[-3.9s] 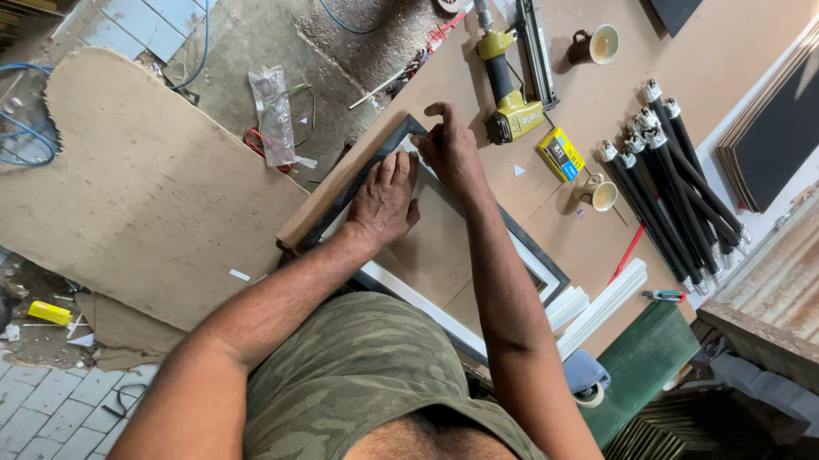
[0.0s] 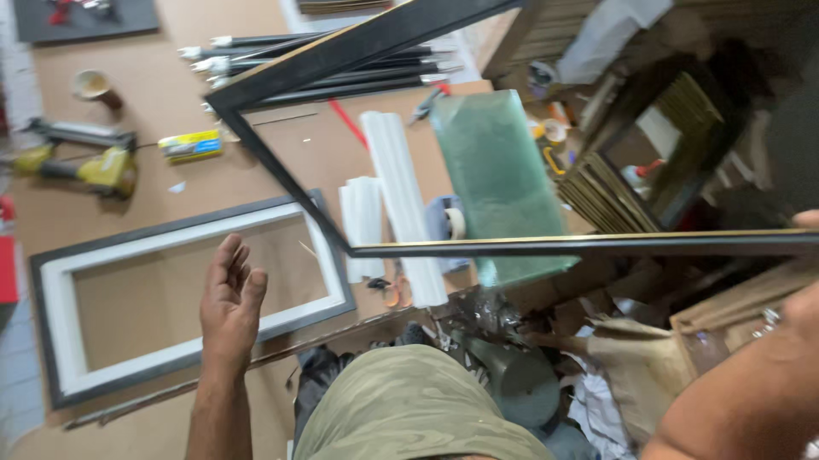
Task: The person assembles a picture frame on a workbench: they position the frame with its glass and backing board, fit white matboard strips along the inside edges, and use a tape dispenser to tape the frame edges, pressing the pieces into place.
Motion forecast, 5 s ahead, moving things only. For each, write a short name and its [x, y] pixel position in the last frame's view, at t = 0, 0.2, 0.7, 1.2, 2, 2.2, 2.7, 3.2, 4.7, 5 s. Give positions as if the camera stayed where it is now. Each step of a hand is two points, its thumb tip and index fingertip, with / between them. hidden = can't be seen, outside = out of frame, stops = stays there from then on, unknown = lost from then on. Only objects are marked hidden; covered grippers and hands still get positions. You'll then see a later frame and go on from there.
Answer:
black rectangular picture frame: [550, 121] [299, 206] [198, 290] [200, 291] [194, 287] stops
clear glass pane: [502, 185] [502, 185] [502, 185] [502, 185] [503, 190] [524, 200] [614, 202] [262, 282] [195, 286] [185, 287]
left hand: [256, 271]/[234, 242] [87, 319]/[93, 307] [71, 369]/[36, 367] [82, 410]/[57, 395] [287, 388]/[259, 387] [311, 382]/[289, 383] [287, 323]/[286, 313] [86, 362]/[63, 333] [59, 386]/[36, 375] [68, 392]/[51, 382]
right hand: [811, 195]/outside [484, 241]/[495, 223] [338, 294]/[355, 269] [359, 309]/[363, 310] [541, 279]/[531, 280] [571, 280]/[560, 285] [674, 279]/[669, 268] [402, 281]/[408, 254] [344, 297]/[351, 277] [340, 296]/[348, 282]

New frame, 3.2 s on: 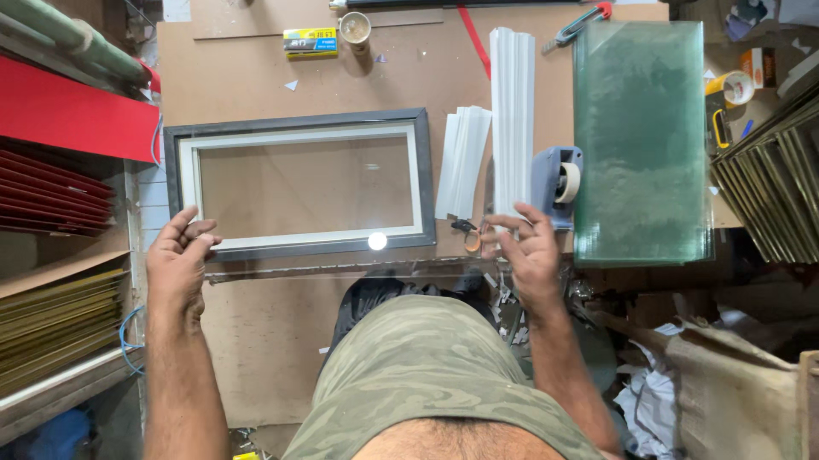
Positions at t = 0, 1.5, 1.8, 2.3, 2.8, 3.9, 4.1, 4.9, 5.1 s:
clear glass pane: [361, 198] [293, 186] stops
long white matboard strip: hidden hidden hidden [518, 149] [522, 145] [299, 240] [296, 242] [307, 240] [307, 240]
left hand: [210, 234]/[195, 204] [188, 245]/[173, 231] [194, 252]/[183, 240] [184, 255]/[159, 238] [167, 240]/[140, 222] [214, 264]/[204, 246] [209, 266]/[202, 255] [190, 262]/[186, 257] [181, 261]/[181, 257]
right hand: [502, 232]/[515, 204] [431, 230]/[443, 211] [427, 228]/[438, 216] [525, 241]/[538, 243] [528, 245]/[540, 248] [410, 246]/[414, 231] [409, 250]/[420, 234] [516, 233]/[539, 233] [530, 245]/[540, 248]

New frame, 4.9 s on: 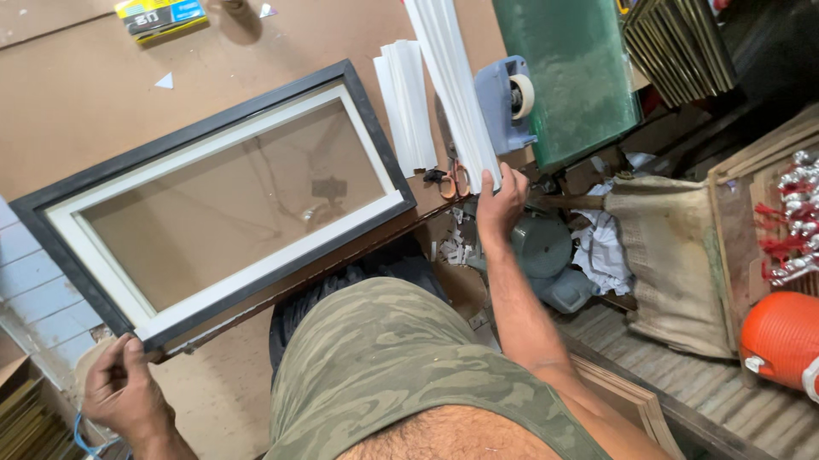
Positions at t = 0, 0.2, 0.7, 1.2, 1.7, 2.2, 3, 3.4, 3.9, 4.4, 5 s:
long white matboard strip: [454, 77] [456, 75] [466, 60] [375, 96] [229, 204] [191, 144] stops
long white matboard strip: hidden hidden [392, 44] [392, 44] [392, 44] [392, 44] [417, 24] [438, 25] [465, 26] stops
short white matboard strip: hidden hidden hidden hidden hidden hidden hidden [420, 102] [420, 110] [358, 138] [363, 142]
left hand: [137, 345]/[128, 343] [123, 349]/[119, 345] [147, 281]/[143, 280] [291, 234]/[281, 203] [192, 216]/[194, 210] [73, 230]/[58, 208] [69, 232]/[45, 209] [81, 245]/[21, 219] [208, 220]/[166, 198] [365, 172]/[361, 142] [367, 177]/[360, 148]
right hand: [485, 165]/[504, 156] [495, 171]/[503, 169] [484, 175]/[490, 173] [468, 169]/[474, 165] [372, 163]/[378, 155] [346, 103]/[331, 79] [425, 115]/[441, 102] [415, 139]/[431, 140] [425, 147]/[422, 151] [372, 169]/[386, 163] [523, 126]/[529, 128]

